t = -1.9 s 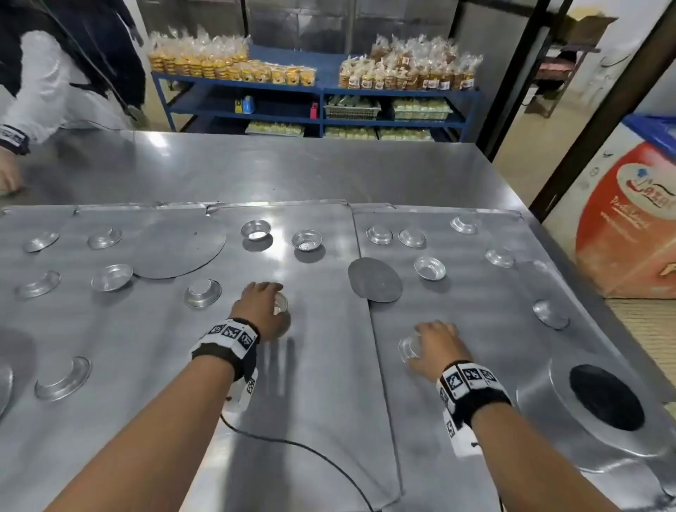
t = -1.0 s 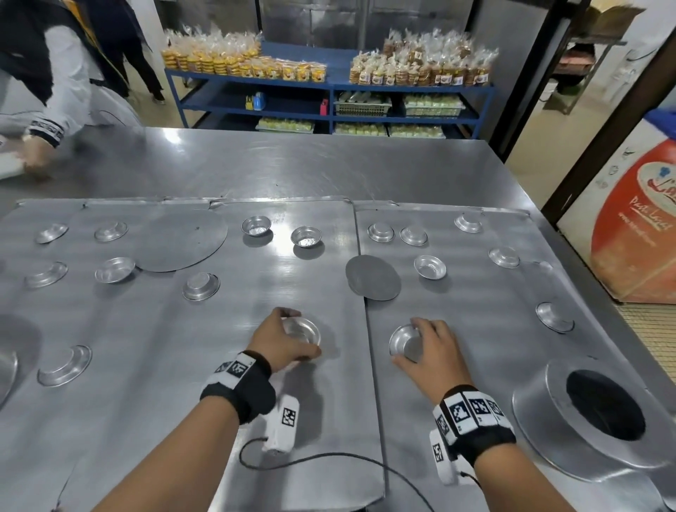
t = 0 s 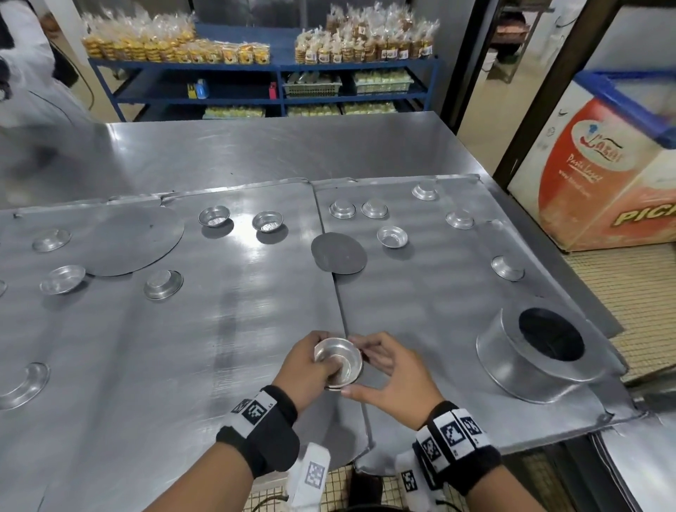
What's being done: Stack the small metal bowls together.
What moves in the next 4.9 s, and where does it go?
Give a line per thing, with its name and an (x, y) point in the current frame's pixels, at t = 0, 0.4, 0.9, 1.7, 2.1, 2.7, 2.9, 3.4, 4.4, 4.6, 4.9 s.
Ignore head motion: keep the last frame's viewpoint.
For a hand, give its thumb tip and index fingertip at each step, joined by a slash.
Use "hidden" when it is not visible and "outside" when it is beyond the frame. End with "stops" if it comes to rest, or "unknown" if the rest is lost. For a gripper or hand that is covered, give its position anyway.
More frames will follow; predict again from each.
small metal bowl: (337, 364) (341, 332) (345, 300) (339, 306) (336, 324) (356, 321) (364, 306) (383, 277) (364, 287) (352, 297) (339, 304)
small metal bowl: (392, 238) (392, 238) (390, 234) (389, 242) (361, 297) (357, 314) hidden hidden hidden hidden hidden
small metal bowl: (507, 267) (507, 267) (507, 267) (507, 267) (507, 267) (507, 267) (507, 267) (507, 267) (454, 239) (427, 232) (368, 261)
left hand: (339, 364)/(339, 345) (340, 330)/(341, 315) (342, 299)/(342, 284) (340, 304)/(338, 291) (334, 283)/(337, 300) (350, 316)/(357, 307) (355, 302)/(366, 295) (375, 272)/(385, 263) (358, 283)/(366, 277) (351, 290)/(353, 284) (334, 270)/(341, 287)
right hand: (342, 394)/(357, 353) (370, 334)/(364, 312) (387, 248)/(395, 229) (382, 259)/(393, 232) (355, 322)/(360, 278) (366, 342)/(356, 295) (396, 311)/(395, 283) (464, 256)/(475, 253) (452, 238)/(471, 224) (411, 243)/(436, 224) (358, 282)/(383, 250)

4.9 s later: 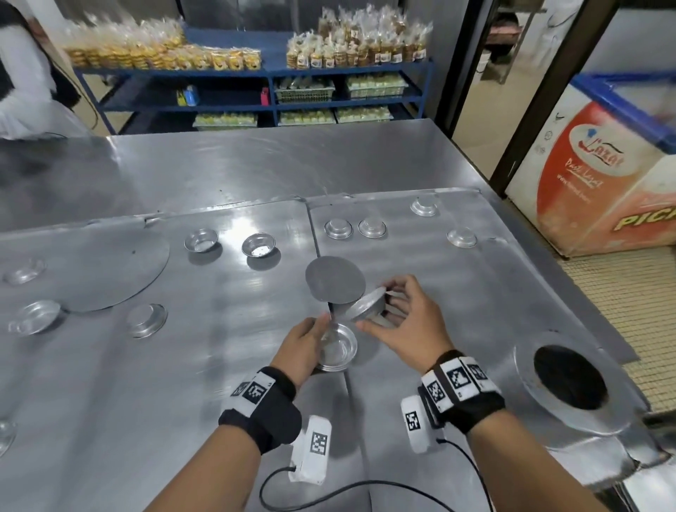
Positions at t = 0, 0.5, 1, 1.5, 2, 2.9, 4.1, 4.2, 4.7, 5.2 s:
small metal bowl: (335, 347) (324, 355) (321, 343) (338, 320) (344, 298) (324, 335) (297, 366) (295, 364) (292, 339) (297, 320)
small metal bowl: (367, 304) (324, 347) hidden hidden hidden hidden hidden hidden hidden hidden
small metal bowl: (462, 239) (462, 239) (462, 239) (462, 239) (457, 234) (394, 265) (295, 361) (294, 360) hidden hidden
left hand: (329, 310)/(338, 326) (326, 344)/(327, 333) (322, 334)/(322, 328) (338, 312)/(337, 304) (346, 290)/(344, 285) (325, 327)/(324, 319) (296, 363)/(295, 350) (294, 361)/(293, 348) (289, 337)/(289, 323) (294, 318)/(293, 307)
right hand: (356, 327)/(383, 290) (322, 377)/(341, 335) (348, 361)/(329, 317) (414, 276)/(416, 263) (453, 239)/(461, 233) (382, 278)/(401, 252) (303, 391)/(301, 333) (308, 384)/(302, 332) (356, 292)/(354, 278) (369, 241)/(374, 223)

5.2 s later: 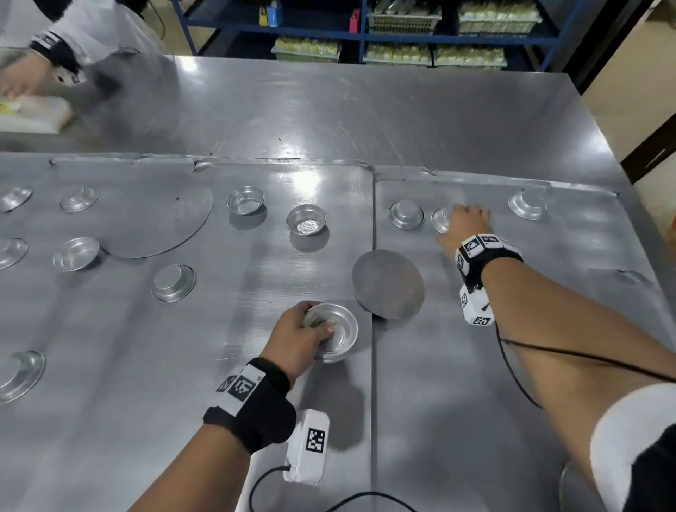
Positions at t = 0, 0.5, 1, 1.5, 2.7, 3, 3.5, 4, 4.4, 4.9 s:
small metal bowl: (331, 331) (325, 336) (318, 369) (304, 418) (341, 364) (363, 330) (388, 291) (382, 311) (365, 338) (293, 383)
small metal bowl: (445, 220) (448, 223) (422, 269) (328, 387) hidden hidden hidden hidden hidden hidden
small metal bowl: (527, 205) (527, 205) (527, 205) (527, 205) (527, 205) (527, 205) (527, 205) (514, 212) (473, 226) (333, 317)
left hand: (327, 328)/(329, 314) (329, 331)/(326, 317) (314, 367)/(317, 350) (300, 360)/(317, 371) (342, 357)/(340, 344) (363, 323)/(363, 311) (387, 287)/(388, 275) (389, 303)/(380, 291) (370, 334)/(362, 320) (293, 381)/(297, 360)
right hand: (441, 240)/(454, 217) (442, 240)/(466, 213) (408, 287)/(430, 249) (320, 431)/(354, 370) (419, 321)/(413, 299) (482, 263)/(480, 248) (512, 226)/(529, 199) (511, 217)/(534, 198) (465, 239)/(486, 213) (312, 335)/(351, 289)

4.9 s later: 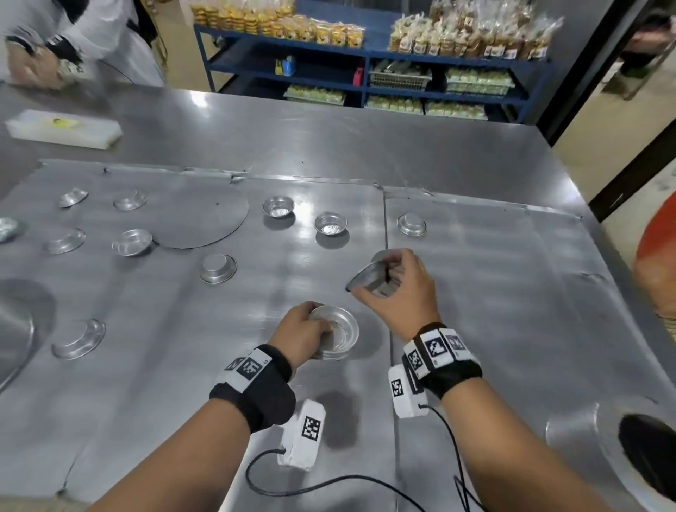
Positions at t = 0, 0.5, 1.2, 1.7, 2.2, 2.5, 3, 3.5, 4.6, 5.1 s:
small metal bowl: (334, 333) (282, 351) (276, 337) (273, 332) (262, 318) (250, 317) (255, 318) (270, 332) (321, 328) (329, 307)
small metal bowl: (369, 278) (279, 328) (264, 334) hidden hidden hidden hidden hidden hidden hidden
small metal bowl: (331, 224) (331, 224) (331, 224) (331, 224) (331, 224) (324, 220) (311, 231) (288, 296) hidden hidden
left hand: (336, 327)/(335, 318) (288, 309)/(294, 318) (277, 332)/(281, 316) (271, 328)/(272, 315) (260, 315)/(261, 305) (247, 315)/(248, 303) (253, 315)/(254, 305) (268, 279)/(284, 301) (317, 325)/(318, 312) (329, 304)/(328, 293)
right hand: (352, 291)/(380, 260) (276, 357)/(301, 311) (270, 369)/(288, 314) (290, 354)/(293, 306) (314, 249)/(325, 225) (309, 232)/(330, 209) (295, 248)/(316, 216) (271, 324)/(285, 271) (359, 315)/(353, 291) (403, 235)/(413, 219)

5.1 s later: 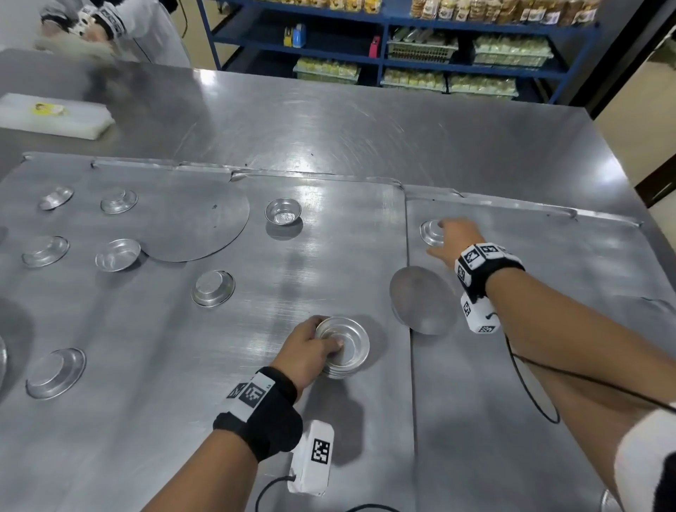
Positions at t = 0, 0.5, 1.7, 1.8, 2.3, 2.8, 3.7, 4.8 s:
small metal bowl: (342, 346) (332, 340) (336, 408) (336, 411) (337, 408) (350, 433) (361, 456) hidden
small metal bowl: (434, 232) (436, 232) (348, 391) (346, 398) (333, 414) hidden hidden hidden
left hand: (342, 343)/(341, 328) (332, 335)/(333, 321) (351, 383)/(350, 373) (350, 405)/(349, 378) (333, 418)/(337, 395) (342, 442)/(353, 428) (340, 464)/(354, 446) (78, 371)/(68, 346)
right hand: (429, 250)/(441, 229) (426, 250)/(449, 227) (338, 438)/(371, 378) (337, 446)/(370, 383) (354, 441)/(353, 395) (363, 450)/(357, 437) (373, 467)/(368, 458) (194, 313)/(208, 285)

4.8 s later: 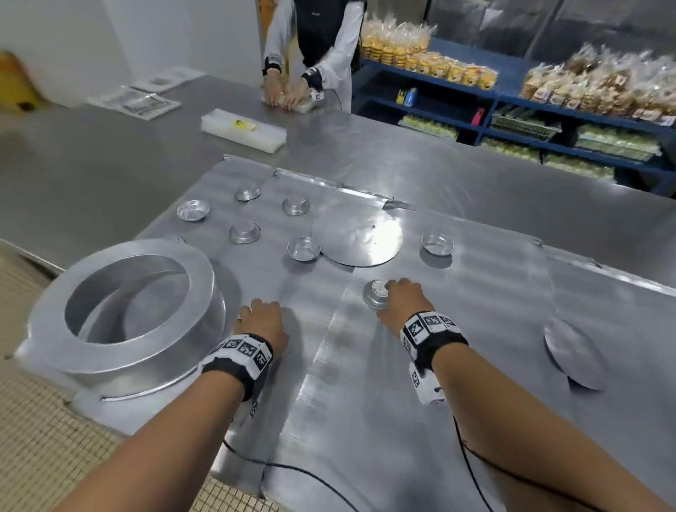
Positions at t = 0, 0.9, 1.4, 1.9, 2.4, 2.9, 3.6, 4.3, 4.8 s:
small metal bowl: hidden hidden (330, 367) (347, 380) (257, 344) (245, 343) (246, 345) (257, 350) (229, 329)
small metal bowl: (378, 293) (375, 289) (376, 333) (349, 370) hidden hidden hidden hidden hidden
small metal bowl: (304, 248) (304, 248) (304, 248) (304, 248) (304, 248) (300, 248) (290, 262) (266, 342) hidden
left hand: (284, 333)/(273, 311) (297, 311)/(284, 316) (312, 344)/(323, 349) (344, 370)/(347, 359) (256, 347)/(265, 335) (244, 347)/(249, 340) (249, 339)/(250, 339) (270, 343)/(268, 333) (234, 334)/(238, 317)
right hand: (381, 310)/(389, 290) (366, 301)/(381, 270) (355, 353)/(378, 310) (345, 398)/(364, 361) (296, 336)/(294, 311) (286, 262)/(307, 242) (279, 284)/(292, 247) (249, 377)/(258, 324) (261, 356)/(255, 299)

